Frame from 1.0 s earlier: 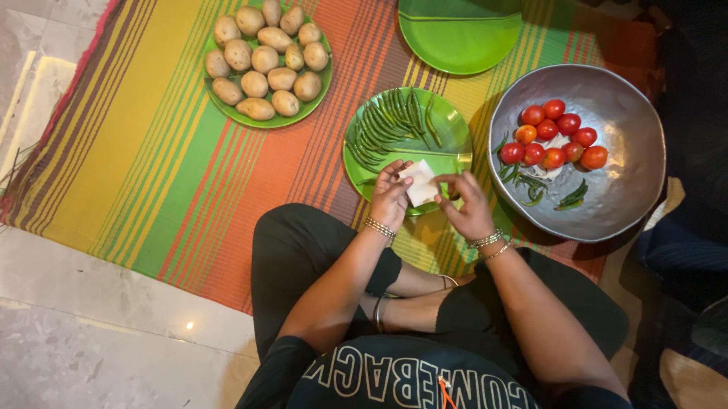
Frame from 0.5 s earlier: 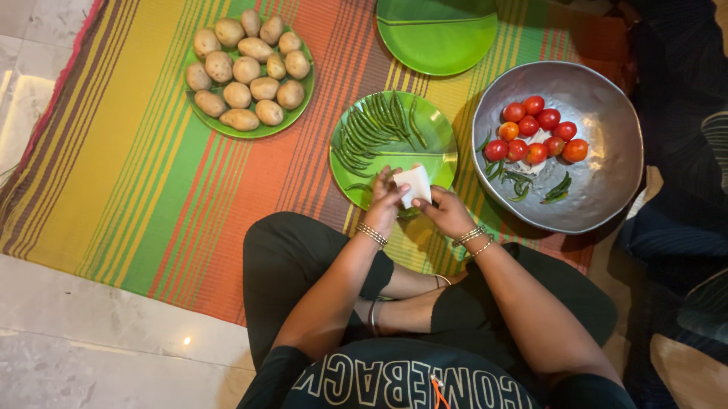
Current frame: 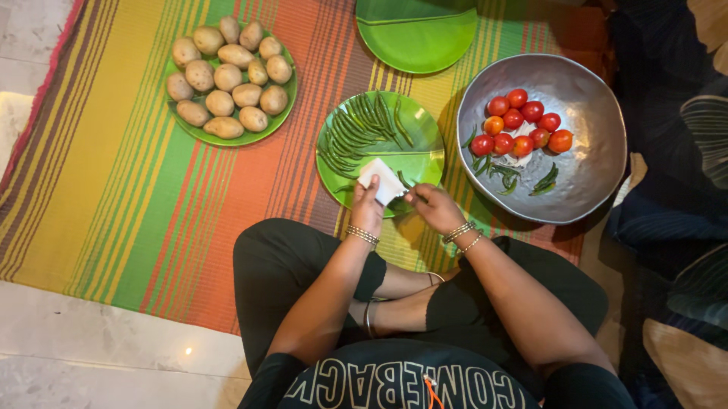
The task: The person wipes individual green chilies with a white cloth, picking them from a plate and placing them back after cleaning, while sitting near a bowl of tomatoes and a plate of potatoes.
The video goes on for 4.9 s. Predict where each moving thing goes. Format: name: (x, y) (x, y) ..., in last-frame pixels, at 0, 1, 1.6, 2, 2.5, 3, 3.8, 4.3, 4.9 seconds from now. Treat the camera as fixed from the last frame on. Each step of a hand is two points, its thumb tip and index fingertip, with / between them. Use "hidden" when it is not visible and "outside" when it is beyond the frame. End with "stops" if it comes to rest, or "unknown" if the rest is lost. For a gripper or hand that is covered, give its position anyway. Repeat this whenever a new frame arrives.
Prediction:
folded white cloth: (382, 181) (404, 195) (409, 197) (412, 201) (414, 201) (417, 205) (414, 200) (414, 200) (382, 256)
green chili: (406, 183) (414, 190) (413, 193) (412, 195) (416, 192) (418, 196) (415, 199) (413, 203) (421, 182)
left hand: (375, 179)/(375, 173) (407, 199)/(407, 191) (411, 198)/(407, 194) (414, 202)/(414, 196) (408, 200)/(414, 196) (410, 205)/(416, 205) (409, 204)/(416, 202) (408, 203)/(415, 204) (372, 257)/(375, 255)
right hand: (408, 196)/(409, 194) (414, 193)/(420, 180) (420, 195)/(417, 187) (421, 194)/(422, 189) (426, 184)/(430, 180) (425, 189)/(430, 184) (424, 192)/(430, 188) (420, 196)/(426, 192) (429, 184)/(437, 184)

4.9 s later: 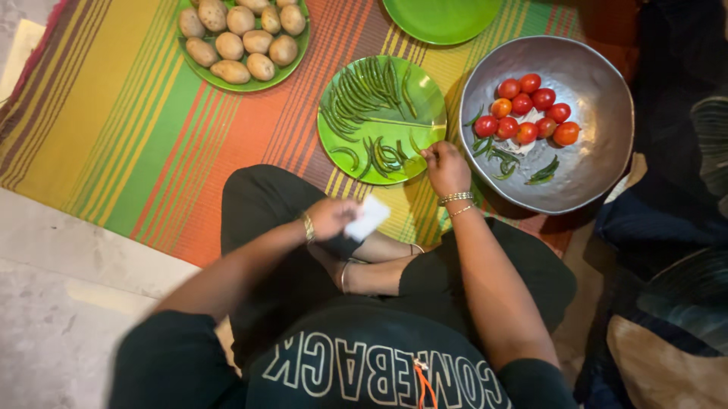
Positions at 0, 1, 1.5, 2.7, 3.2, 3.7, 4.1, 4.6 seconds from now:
folded white cloth: (366, 217) (378, 157) (379, 158) (380, 162) (383, 174) (364, 164) (329, 148) (328, 135)
green chili: (415, 145) (411, 139) (398, 135) stops
green plate of chilies: (381, 119) (381, 119) (381, 119) (381, 119) (381, 119) (366, 100) (349, 94) (349, 92)
left hand: (356, 217)/(359, 216) (372, 156)/(376, 155) (376, 155)/(378, 152) (383, 158)/(384, 151) (384, 166)/(387, 165) (362, 157)/(363, 155) (324, 142)/(322, 138) (328, 133)/(313, 125)
right hand: (423, 150)/(431, 152) (418, 150)/(421, 150) (410, 147)/(412, 141) (463, 126)/(477, 142) (460, 130)/(470, 143) (463, 128)/(468, 137) (463, 133)/(477, 146) (479, 124)/(485, 122)

